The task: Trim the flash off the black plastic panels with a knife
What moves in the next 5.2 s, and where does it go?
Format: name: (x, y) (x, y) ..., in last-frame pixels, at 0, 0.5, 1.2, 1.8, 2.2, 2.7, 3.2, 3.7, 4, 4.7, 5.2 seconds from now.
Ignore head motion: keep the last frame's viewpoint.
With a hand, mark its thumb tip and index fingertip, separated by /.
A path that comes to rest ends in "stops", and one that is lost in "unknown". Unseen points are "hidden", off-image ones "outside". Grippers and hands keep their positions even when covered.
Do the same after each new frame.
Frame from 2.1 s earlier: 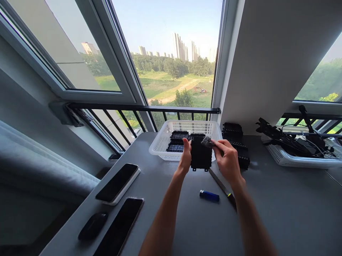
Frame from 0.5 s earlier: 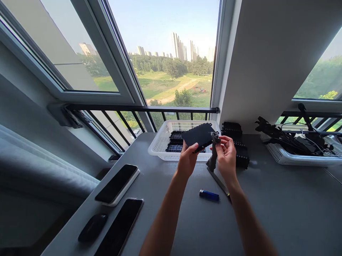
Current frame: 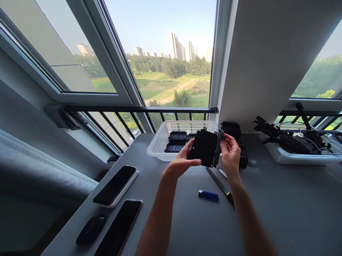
black plastic panel: (204, 148) (206, 158) (194, 152) (191, 152) (190, 147) (199, 158) (206, 148) (202, 149) (199, 147) stops
gray abrasive strip: (218, 147) (213, 138) (202, 151) (203, 162) (205, 171) (201, 179) stops
white marker pen: (223, 173) (223, 173) hidden hidden hidden hidden hidden (225, 175) (226, 179) (239, 146) (213, 150)
left hand: (202, 161)/(200, 140) (207, 150)/(203, 145) (195, 142)/(191, 140) (193, 143)/(187, 139) (195, 149)/(187, 154) (199, 160)/(197, 168) (198, 153)/(198, 142) (197, 154)/(195, 148) (194, 151)/(192, 146) stops
right hand: (222, 139)/(221, 135) (216, 143)/(214, 140) (210, 156)/(202, 152) (211, 164)/(204, 167) (211, 167)/(205, 169) (209, 157)/(205, 155) (212, 161)/(214, 154) (230, 181)/(231, 179) (230, 182)/(228, 181) (233, 149)/(231, 141) (207, 151)/(208, 154)

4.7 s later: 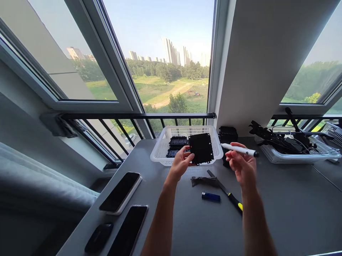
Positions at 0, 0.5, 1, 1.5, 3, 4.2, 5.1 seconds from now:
black plastic panel: (201, 149) (202, 148) (202, 149) (203, 149) (208, 153) (202, 162) (196, 145)
white marker pen: (239, 149) (216, 154) (220, 153) (221, 156) (231, 154) (236, 185) (236, 185)
right hand: (234, 151)/(231, 145) (210, 154)/(211, 157) (214, 153)/(215, 156) (214, 156)/(215, 155) (224, 150)/(224, 147) (213, 153)/(210, 154) unknown

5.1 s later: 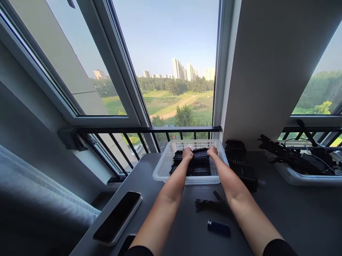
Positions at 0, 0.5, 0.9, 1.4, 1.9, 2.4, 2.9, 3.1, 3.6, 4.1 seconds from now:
black plastic panel: (202, 162) (200, 155) stops
black smartphone: (127, 244) (127, 244) (127, 244) (127, 244) outside outside stops

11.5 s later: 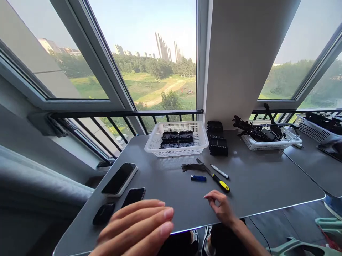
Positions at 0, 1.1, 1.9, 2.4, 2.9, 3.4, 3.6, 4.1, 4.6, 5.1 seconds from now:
black plastic panel: (218, 144) (207, 136) (178, 114) (177, 125) (162, 124) (164, 125) (164, 124) (169, 124) (176, 123) (171, 122)
blue lighter: (198, 178) (198, 178) (198, 178) (198, 178) (194, 179) (194, 175) (202, 147) (204, 135) stops
left hand: (165, 227)/(168, 225) (148, 151)/(142, 150) (181, 138)/(180, 132) (179, 139)/(178, 134) (168, 135)/(166, 131) (168, 136)/(166, 131) (168, 135)/(166, 131) (169, 136)/(166, 133) (175, 136)/(173, 133) (177, 136)/(177, 133)
right hand: (210, 199)/(205, 200) (223, 147)/(219, 144) (199, 141)/(192, 139) (197, 144)/(194, 137) (199, 183)/(195, 177) (199, 181)/(195, 176) (198, 153)/(197, 152) (198, 136)/(198, 136) (197, 134)/(198, 138) (199, 132)/(200, 135)

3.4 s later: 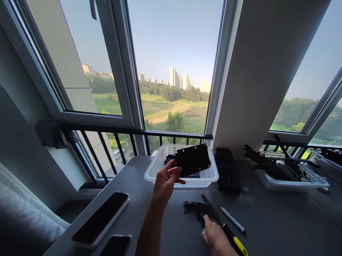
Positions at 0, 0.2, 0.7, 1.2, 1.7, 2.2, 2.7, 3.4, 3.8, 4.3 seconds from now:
black plastic panel: (192, 160) (191, 159) (196, 158) (207, 159) (201, 157) (207, 160) (209, 160) (206, 159) (213, 158) (215, 159)
blue lighter: (203, 222) (222, 185) (223, 169) (224, 168) (223, 167) (197, 181) (197, 181) (236, 170) (238, 172) (241, 172)
left hand: (183, 167)/(179, 159) (183, 166)/(179, 159) (184, 167)/(179, 161) (190, 167)/(186, 161) (191, 167)/(189, 161) (193, 171)/(191, 166) (195, 173)/(195, 170) (196, 173)/(196, 170) (194, 168)/(196, 163) (184, 162)/(193, 170)
right hand: (208, 233)/(203, 222) (215, 192)/(212, 189) (215, 168)/(214, 168) (215, 166)/(214, 170) (217, 164)/(215, 167) (200, 174)/(195, 187) (200, 173)/(196, 186) (223, 167)/(228, 165) (225, 167)/(229, 173) (228, 166)/(232, 171)

